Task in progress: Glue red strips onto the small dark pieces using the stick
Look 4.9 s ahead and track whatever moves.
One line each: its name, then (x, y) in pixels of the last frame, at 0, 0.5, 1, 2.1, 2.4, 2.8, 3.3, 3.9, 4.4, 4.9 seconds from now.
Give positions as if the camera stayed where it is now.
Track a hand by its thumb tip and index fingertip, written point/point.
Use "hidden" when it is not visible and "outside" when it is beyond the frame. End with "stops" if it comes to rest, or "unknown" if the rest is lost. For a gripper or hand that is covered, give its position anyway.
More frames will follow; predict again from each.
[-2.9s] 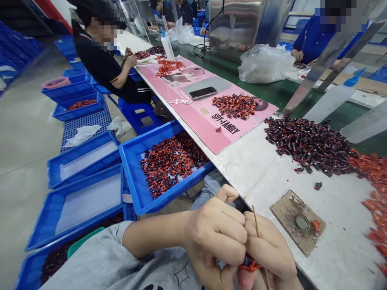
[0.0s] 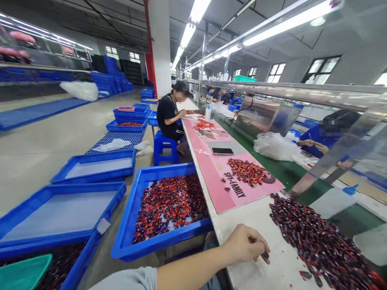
small dark piece: (265, 255) (275, 272) (270, 277) outside outside outside outside outside stops
left hand: (264, 249)/(260, 257) (284, 262)/(270, 267) (277, 279)/(275, 269) outside outside outside outside outside outside outside

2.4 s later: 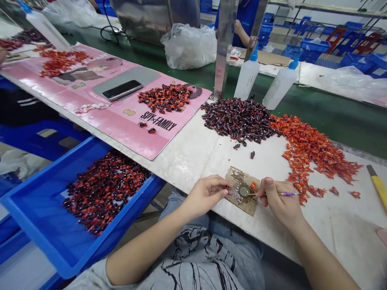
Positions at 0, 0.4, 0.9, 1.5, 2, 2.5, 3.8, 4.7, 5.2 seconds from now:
wooden stick with purple band: (273, 194) (269, 181) (263, 183) (260, 182) (257, 187) (269, 185) (259, 186) hidden hidden
small dark piece: (227, 189) (228, 189) (229, 188) (227, 185) (226, 186) (226, 185) (227, 189) (215, 183) (149, 171)
left hand: (235, 193)/(234, 189) (236, 193)/(234, 188) (236, 191)/(235, 184) (230, 187)/(230, 180) (230, 187)/(230, 182) (229, 186)/(229, 182) (229, 189)/(230, 184) (217, 184)/(219, 180) (130, 176)/(165, 162)
right hand: (264, 177)/(259, 200) (257, 175)/(255, 194) (254, 176)/(252, 196) (257, 176)/(246, 188) (248, 183)/(239, 194) (263, 182)/(250, 186) (248, 182)/(240, 188) (291, 157)/(289, 160) unknown

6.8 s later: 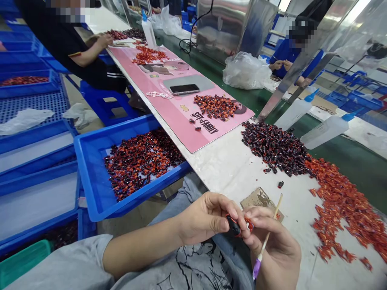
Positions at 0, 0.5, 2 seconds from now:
wooden stick with purple band: (268, 235) hidden (246, 227)
small dark piece: (233, 226) (238, 223) (214, 217)
small red strip: (249, 225) hidden (212, 214)
left hand: (231, 229)/(235, 220) (243, 229)/(244, 215) (219, 220)/(212, 217)

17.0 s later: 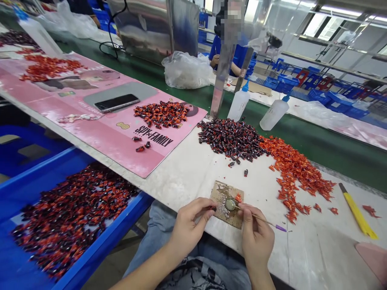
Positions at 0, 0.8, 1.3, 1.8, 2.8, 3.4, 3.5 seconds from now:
wooden stick with purple band: (261, 219) (264, 257) (269, 267) (260, 241) hidden (293, 210) (280, 244)
small dark piece: (213, 208) (208, 231) (209, 246) (212, 248) (205, 242) (200, 251) (204, 254)
left hand: (214, 209)/(217, 208) (211, 232)/(211, 225) (214, 250)/(210, 239) (216, 254)/(215, 239) (208, 243)/(206, 237) (202, 258)/(203, 244) (206, 263)/(207, 245)
right hand: (246, 207)/(238, 210) (238, 248)/(229, 243) (233, 268)/(218, 266) (248, 240)/(231, 242) unknown

